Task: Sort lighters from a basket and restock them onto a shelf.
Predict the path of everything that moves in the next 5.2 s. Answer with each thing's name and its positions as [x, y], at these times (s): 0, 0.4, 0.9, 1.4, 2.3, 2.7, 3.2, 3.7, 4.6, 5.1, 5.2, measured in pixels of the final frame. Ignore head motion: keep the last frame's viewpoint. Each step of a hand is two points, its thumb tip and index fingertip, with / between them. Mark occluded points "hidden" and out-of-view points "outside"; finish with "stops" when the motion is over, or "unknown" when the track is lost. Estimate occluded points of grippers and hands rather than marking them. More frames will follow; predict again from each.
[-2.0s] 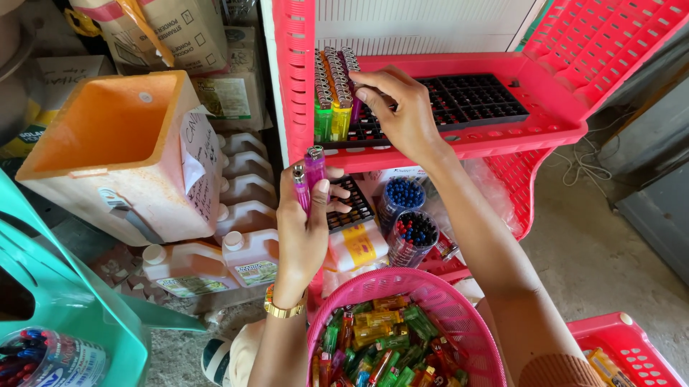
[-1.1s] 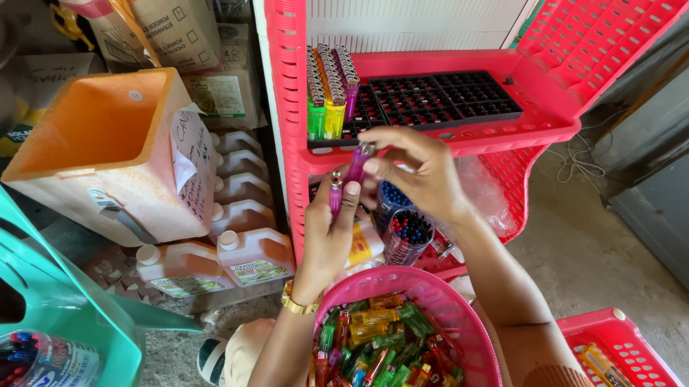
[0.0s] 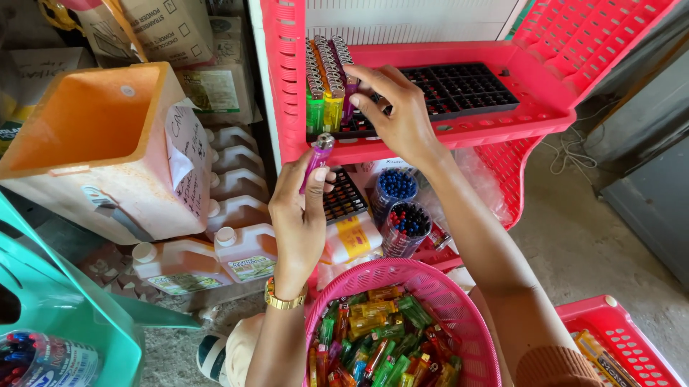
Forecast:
purple lighter: [317, 161] [343, 167] [353, 192] [358, 103] hidden hidden hidden hidden hidden hidden hidden
bunch of purple lighters: hidden hidden hidden hidden hidden hidden hidden [347, 339] [345, 381] outside outside
left hand: [321, 172]/[319, 148] [346, 177]/[344, 156] [334, 185]/[365, 191] [335, 179]/[337, 168] [336, 244]/[339, 236] [342, 328]/[345, 315] [337, 362]/[337, 338] [346, 339]/[346, 326] [335, 356]/[345, 346] [335, 374]/[332, 365] [337, 376]/[332, 365]
right hand: [354, 98]/[348, 65] [363, 155]/[356, 126] [376, 177]/[362, 157] [373, 97]/[376, 81] [374, 154]/[384, 141] [392, 298]/[389, 294] [369, 374]/[365, 365] outside/[368, 380] [374, 362]/[375, 330] outside/[365, 382] outside/[364, 377]

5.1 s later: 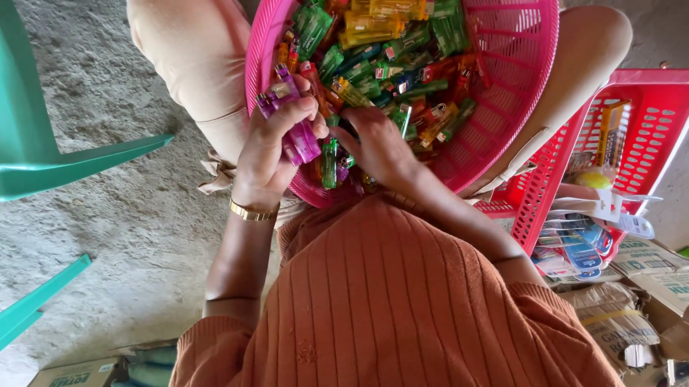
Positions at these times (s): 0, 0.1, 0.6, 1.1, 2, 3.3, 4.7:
bunch of purple lighters: [293, 121] [292, 124] [288, 127] [290, 128] [292, 127] [304, 132] [350, 113]
left hand: [307, 104]/[304, 88] [309, 107]/[305, 88] [303, 109]/[299, 90] [307, 110]/[300, 90] [312, 111]/[306, 94] [331, 122]/[315, 93] [357, 111]/[360, 83]
right hand: [335, 131]/[344, 119] [326, 129]/[345, 113] [328, 147]/[348, 108] [338, 163]/[336, 109] [375, 126]/[371, 95] [343, 178]/[340, 162] [386, 123]/[397, 106]

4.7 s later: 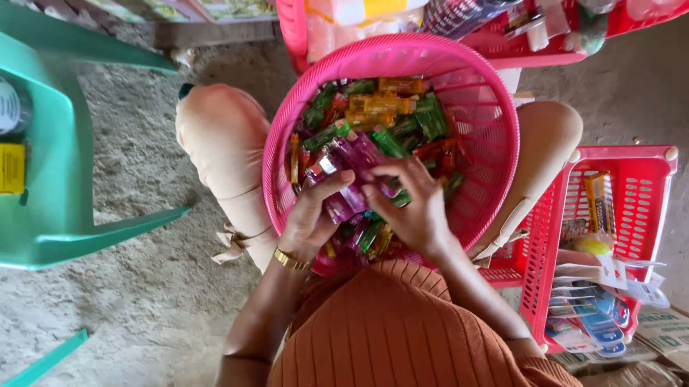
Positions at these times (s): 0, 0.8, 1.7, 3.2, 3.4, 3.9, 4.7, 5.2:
bunch of purple lighters: [342, 177] [459, 56] outside [345, 62] [358, 73] [326, 82] [295, 90] [308, 79]
left hand: [348, 176]/[350, 155] [408, 60]/[430, 58] [388, 1]/outside [426, 100]/[442, 58] [426, 124]/[438, 84] [375, 119]/[378, 95] [385, 108]/[388, 84] [384, 149]/[380, 151]
right hand: [371, 184]/[378, 171] [475, 120]/[467, 82] unknown

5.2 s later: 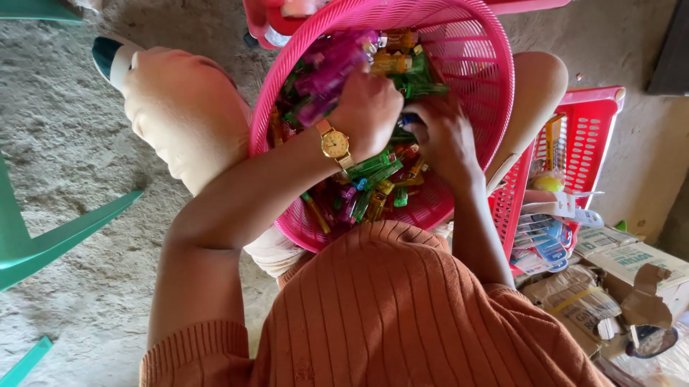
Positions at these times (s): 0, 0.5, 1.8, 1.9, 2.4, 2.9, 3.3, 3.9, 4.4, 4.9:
green lighter: hidden hidden hidden hidden hidden hidden [478, 70] [421, 79] [447, 66] hidden
green lighter: hidden hidden hidden hidden hidden hidden hidden [413, 32] [403, 27] [382, 61]
green lighter: hidden hidden hidden hidden hidden hidden hidden hidden [388, 30] [358, 68]
green lighter: hidden hidden [451, 128] [436, 101] [438, 39] [422, 35] [408, 31] [393, 29] [374, 36] [345, 72]
blue lighter: [409, 120] [440, 63] hidden hidden hidden hidden [384, 148] stops
left hand: [373, 114]/[368, 116] [404, 81]/[406, 71] [440, 66]/[421, 62] [451, 62]/[430, 60] [451, 55]/[444, 35] [363, 125]/[360, 122] [444, 42]/[432, 45] [443, 53]/[438, 42] [423, 41]/[417, 48] [385, 64]/[394, 43]
right hand: [408, 129]/[408, 103] [460, 70]/[456, 52] [431, 131]/[434, 115] [449, 113]/[450, 92] [413, 105]/[445, 72] [408, 107]/[423, 71] [454, 85]/[444, 83] [422, 108]/[456, 38] [444, 81]/[489, 10] unknown

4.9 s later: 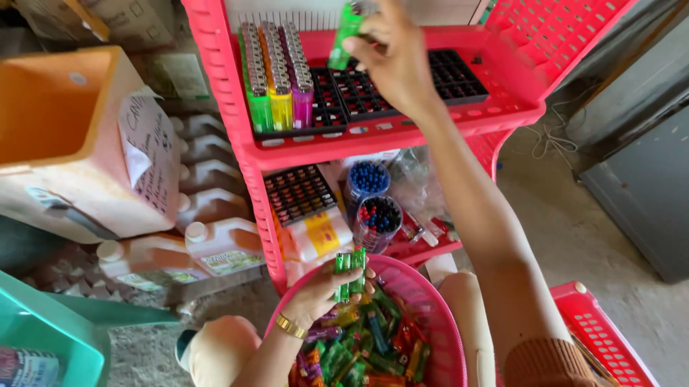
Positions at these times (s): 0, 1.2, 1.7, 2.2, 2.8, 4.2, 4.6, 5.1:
green lighter: [346, 37] [315, 27] stops
green lighter: [358, 269] [351, 159] [349, 15] [319, 39] [303, 33] [317, 36] stops
green lighter: [347, 275] [317, 169] [296, 169] [309, 153] [315, 152] [323, 32] [343, 22] [352, 28]
green lighter: [340, 278] [305, 172] [278, 168] [287, 168] [293, 173] [332, 169] stops
left hand: [358, 269]/[365, 259] [338, 159]/[351, 148] [297, 151]/[309, 142] [315, 151]/[324, 125] [325, 161]/[328, 144] [347, 177]/[350, 145] stops
right hand: [349, 42]/outside [360, 124]/[342, 89] [348, 12]/outside [324, 41]/[327, 11] [315, 37]/[306, 5] [323, 47]/[328, 17] [338, 26]/outside [346, 28]/outside

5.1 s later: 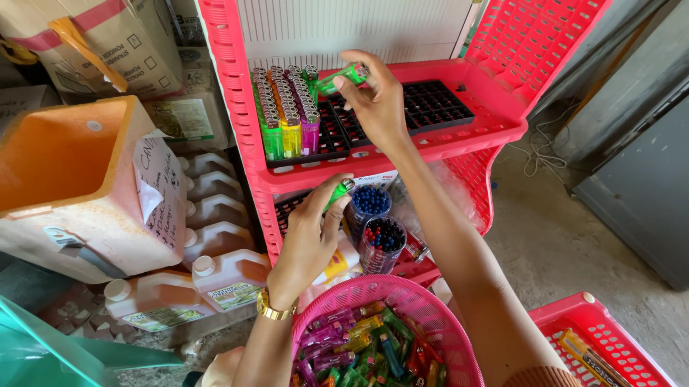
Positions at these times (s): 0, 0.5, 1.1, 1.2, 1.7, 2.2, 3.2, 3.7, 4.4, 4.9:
green lighter: [341, 80] [344, 81] [321, 95] [320, 93] [317, 94] [315, 97] [315, 97] hidden hidden hidden
green lighter: [338, 195] [338, 196] [337, 195] [338, 195] [335, 195] [316, 174] [321, 98] [318, 101] hidden hidden
left hand: [345, 203]/[346, 174] [349, 201]/[347, 176] [347, 200]/[345, 175] [348, 201]/[346, 177] [345, 200]/[344, 175] [320, 187]/[321, 171] [310, 188]/[310, 172] [310, 185]/[311, 173] [333, 314]/[336, 305] [362, 364]/[362, 352]
right hand: [336, 80]/[343, 56] [340, 84]/[346, 65] [329, 95]/[317, 79] [327, 93]/[317, 74] [324, 96]/[313, 71] [353, 113]/[342, 98] [323, 104]/[321, 83] [319, 105]/[317, 87] [379, 288]/[374, 283] [382, 334]/[379, 327]

